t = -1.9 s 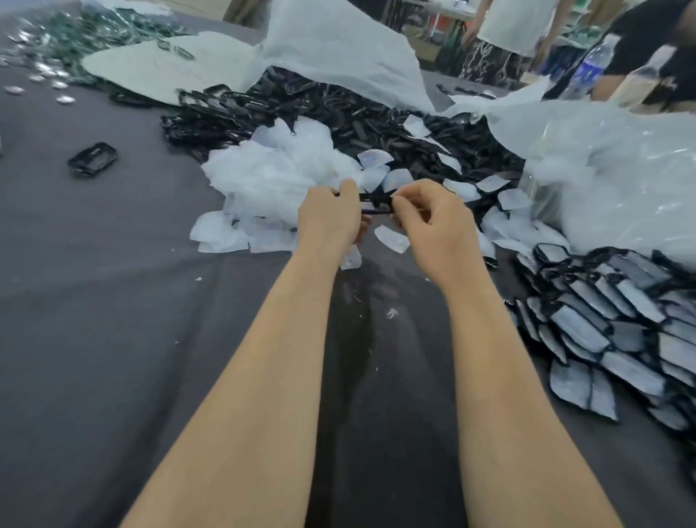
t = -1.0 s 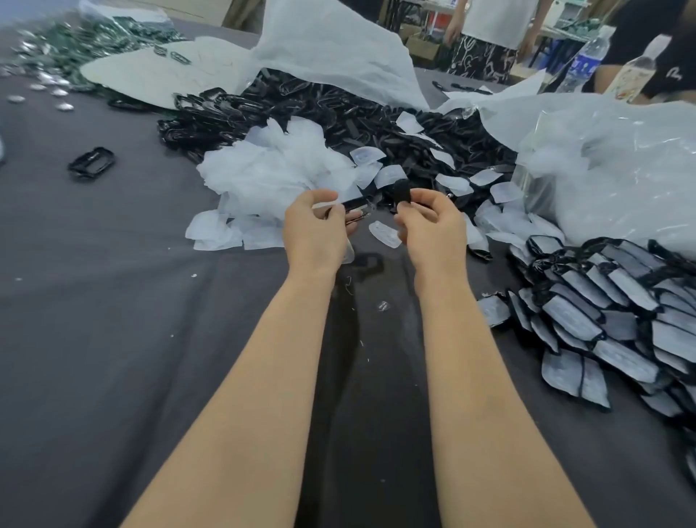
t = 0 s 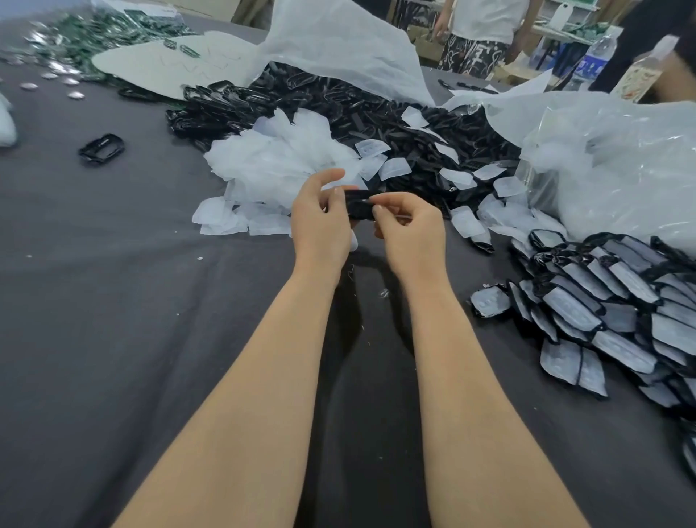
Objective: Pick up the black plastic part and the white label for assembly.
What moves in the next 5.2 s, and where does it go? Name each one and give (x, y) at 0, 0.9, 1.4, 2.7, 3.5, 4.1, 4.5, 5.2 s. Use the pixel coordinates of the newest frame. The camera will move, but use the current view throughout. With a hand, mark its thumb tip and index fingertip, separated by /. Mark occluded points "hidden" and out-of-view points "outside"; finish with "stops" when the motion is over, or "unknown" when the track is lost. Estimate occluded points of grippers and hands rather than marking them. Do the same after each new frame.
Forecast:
black plastic buckle frame: (356, 205) (361, 202) (360, 203) (373, 206) (311, 167) (344, 184) (355, 193) (370, 198)
black oval insert: (360, 204) (364, 198) (361, 200) (373, 204) (313, 167) (346, 184) (357, 192) hidden
white translucent label: (352, 241) hidden hidden hidden (337, 231) (400, 185) (396, 196) (376, 198)
left hand: (332, 193)/(345, 173) (340, 194)/(347, 192) (340, 193)/(346, 191) (359, 197)/(361, 193) (293, 179)/(292, 171) (324, 187)/(327, 180) (337, 191)/(338, 183) (355, 193)/(359, 181)
right hand: (377, 208)/(367, 202) (374, 197)/(382, 190) (375, 195)/(380, 190) (392, 198)/(390, 207) (334, 234)/(349, 231) (398, 192)/(399, 191) (399, 199)/(417, 179) (392, 196)/(391, 197)

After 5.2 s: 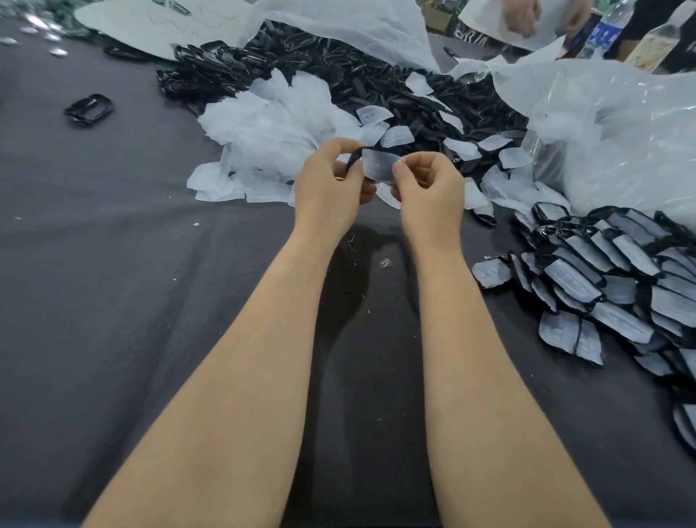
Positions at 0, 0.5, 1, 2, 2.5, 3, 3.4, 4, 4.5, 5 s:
right hand: (397, 164)/(396, 165) (404, 166)/(422, 158) (399, 170)/(406, 165) (394, 184)/(386, 174) (398, 173)/(401, 171) (396, 176)/(399, 172) (394, 170)/(400, 171) (394, 173)/(395, 173) (401, 171)/(395, 169) (397, 174)/(398, 174)

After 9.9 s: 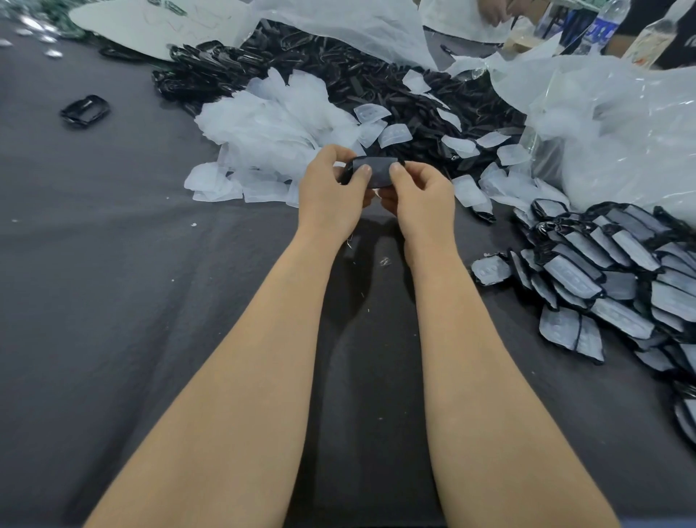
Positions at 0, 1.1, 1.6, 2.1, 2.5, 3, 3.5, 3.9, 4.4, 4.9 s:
left hand: (362, 167)/(357, 161) (368, 165)/(365, 159) (359, 168)/(360, 159) (365, 168)/(364, 157) (359, 171)/(360, 161) (355, 171)/(360, 164) (362, 174)/(358, 157) (349, 175)/(352, 155) stops
right hand: (393, 167)/(388, 169) (387, 167)/(395, 164) (385, 166)/(388, 164) (392, 168)/(399, 159) (390, 168)/(396, 166) (393, 170)/(396, 167) (382, 174)/(394, 165) (392, 181)/(397, 167) (395, 188)/(396, 174) (400, 179)/(398, 175)

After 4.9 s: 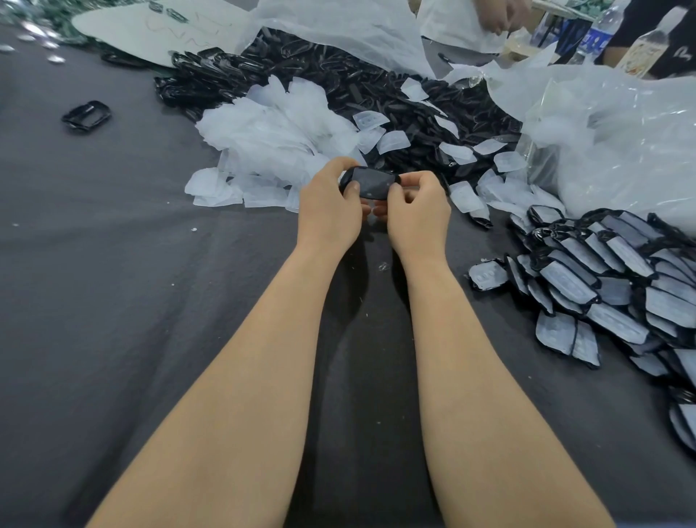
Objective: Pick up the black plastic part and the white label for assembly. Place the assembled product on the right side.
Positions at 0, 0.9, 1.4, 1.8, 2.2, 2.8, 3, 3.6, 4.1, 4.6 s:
black plastic buckle frame: (369, 183) (370, 184) (436, 174) (596, 244) hidden hidden hidden hidden hidden hidden
white translucent label: (372, 183) (373, 184) (439, 175) (597, 244) hidden hidden hidden hidden hidden hidden
black plastic buckle frame: (86, 116) (86, 116) (86, 116) (86, 116) (86, 116) (86, 116) (86, 116) (175, 96) (254, 77) (356, 145)
left hand: (348, 181)/(357, 162) (348, 181)/(345, 172) (420, 164)/(414, 157) (578, 222)/(563, 211) (493, 166)/(488, 158) (208, 107)/(213, 85) (135, 104)/(127, 82) (74, 108)/(65, 121) (237, 84)/(253, 79) (338, 151)/(338, 138)
right hand: (398, 185)/(396, 181) (396, 186)/(396, 183) (460, 176)/(465, 180) (641, 239)/(642, 244) (541, 187)/(534, 179) (272, 128)/(263, 116) (205, 97)/(189, 87) (101, 130)/(105, 130) (312, 98)/(292, 87) (379, 170)/(371, 163)

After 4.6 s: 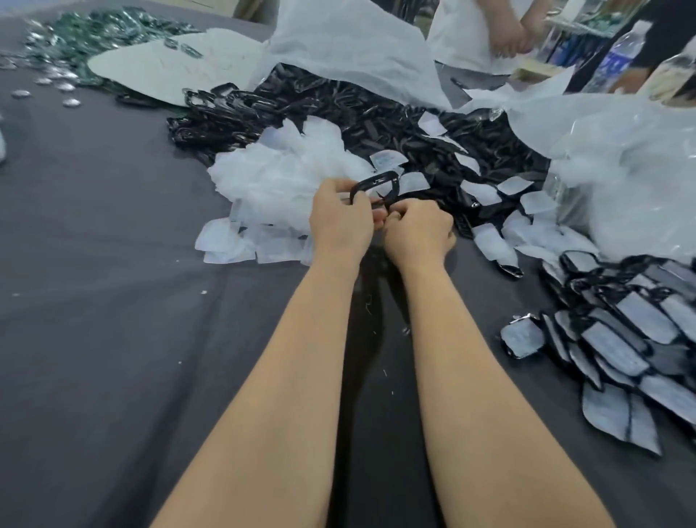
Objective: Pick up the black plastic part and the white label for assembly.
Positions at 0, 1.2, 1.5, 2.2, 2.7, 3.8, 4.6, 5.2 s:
black plastic buckle frame: (374, 189) (369, 215) (367, 215) (373, 220) (376, 215) (374, 212) (361, 191) (300, 160)
black oval insert: hidden (392, 211) (394, 207) (374, 217) (380, 217) (376, 212) (364, 193) (302, 161)
left hand: (356, 198)/(357, 185) (345, 218)/(350, 205) (340, 218)/(348, 205) (355, 217)/(359, 206) (355, 213)/(361, 200) (361, 214)/(362, 195) (341, 194)/(344, 187) (281, 173)/(283, 169)
right hand: (398, 213)/(389, 205) (402, 221)/(402, 214) (403, 226)/(407, 214) (395, 224)/(395, 209) (399, 216)/(394, 207) (394, 213)/(401, 211) (409, 202)/(410, 204) (348, 218)/(340, 220)

